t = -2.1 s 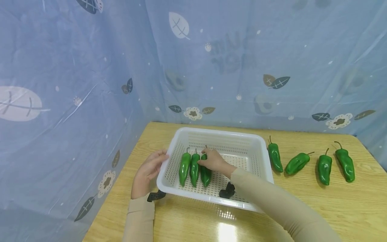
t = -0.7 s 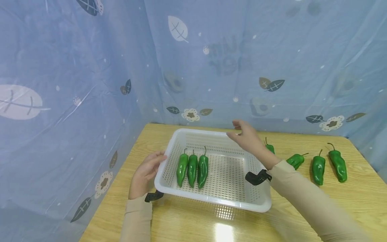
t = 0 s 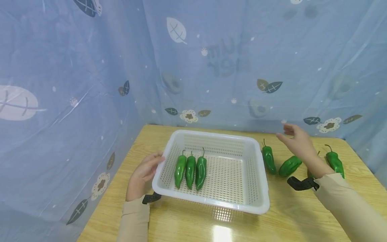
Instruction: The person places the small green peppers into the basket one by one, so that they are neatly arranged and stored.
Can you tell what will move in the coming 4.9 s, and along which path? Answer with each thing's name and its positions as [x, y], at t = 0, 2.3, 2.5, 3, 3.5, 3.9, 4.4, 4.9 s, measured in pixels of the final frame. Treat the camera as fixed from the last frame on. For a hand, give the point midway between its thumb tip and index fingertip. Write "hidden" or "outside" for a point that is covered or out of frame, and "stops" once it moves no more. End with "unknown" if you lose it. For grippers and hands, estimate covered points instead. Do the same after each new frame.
small green pepper: [336, 165] [335, 168] [335, 167] [337, 167] [331, 158] [312, 151] [293, 146] [277, 146]
right hand: [282, 129] [330, 156] [332, 156] [338, 156] [329, 143] [308, 136] [289, 132] [273, 133]

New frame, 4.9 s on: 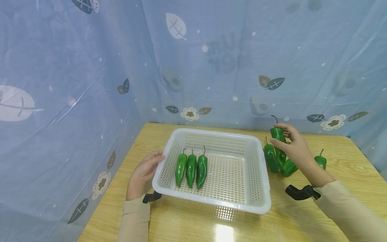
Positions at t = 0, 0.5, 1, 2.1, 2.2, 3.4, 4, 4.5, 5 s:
small green pepper: [279, 145] [261, 147] [246, 148] [219, 161] [218, 162] [212, 171] stops
right hand: [275, 131] [257, 131] [241, 133] [213, 148] [212, 150] [208, 160] [207, 161] [208, 160] [216, 149]

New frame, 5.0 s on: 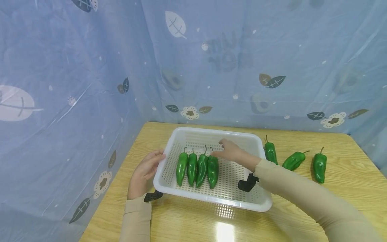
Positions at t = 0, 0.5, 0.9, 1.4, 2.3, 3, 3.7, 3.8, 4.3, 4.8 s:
small green pepper: [319, 167] [319, 167] [319, 167] [319, 167] [319, 167] [319, 167] [319, 168] [319, 168] [320, 168] [317, 160]
right hand: [217, 148] [237, 129] [259, 124] [284, 127] [322, 144] [318, 153] [316, 154] [316, 154] [319, 152] [314, 143]

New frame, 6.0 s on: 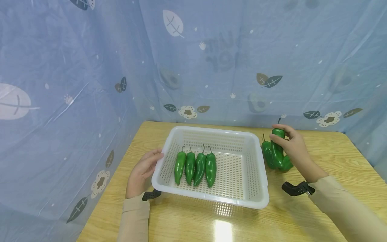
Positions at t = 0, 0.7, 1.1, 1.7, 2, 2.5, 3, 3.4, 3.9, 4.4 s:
small green pepper: [278, 147] [256, 145] [246, 147] [231, 157] [227, 161] [224, 164] [221, 169] stops
right hand: [273, 130] [251, 129] [239, 133] [222, 145] [218, 151] [216, 157] stops

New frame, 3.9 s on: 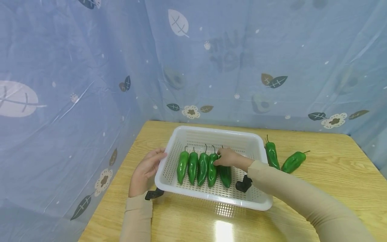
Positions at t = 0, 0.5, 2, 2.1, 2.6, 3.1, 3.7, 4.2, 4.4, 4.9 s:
right hand: [217, 160] [218, 159] [241, 135] [248, 131] [281, 128] unknown

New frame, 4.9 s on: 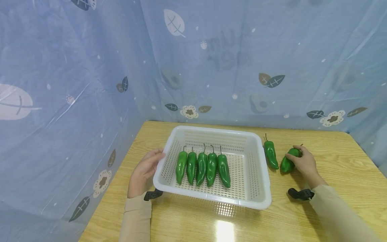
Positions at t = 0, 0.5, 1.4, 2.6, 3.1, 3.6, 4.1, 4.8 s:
small green pepper: [290, 160] [290, 159] [281, 150] [246, 146] [230, 150] [227, 156] [227, 163] [229, 170]
right hand: [293, 150] [294, 147] [284, 136] [247, 131] [231, 136] [227, 145] [227, 155] [228, 160]

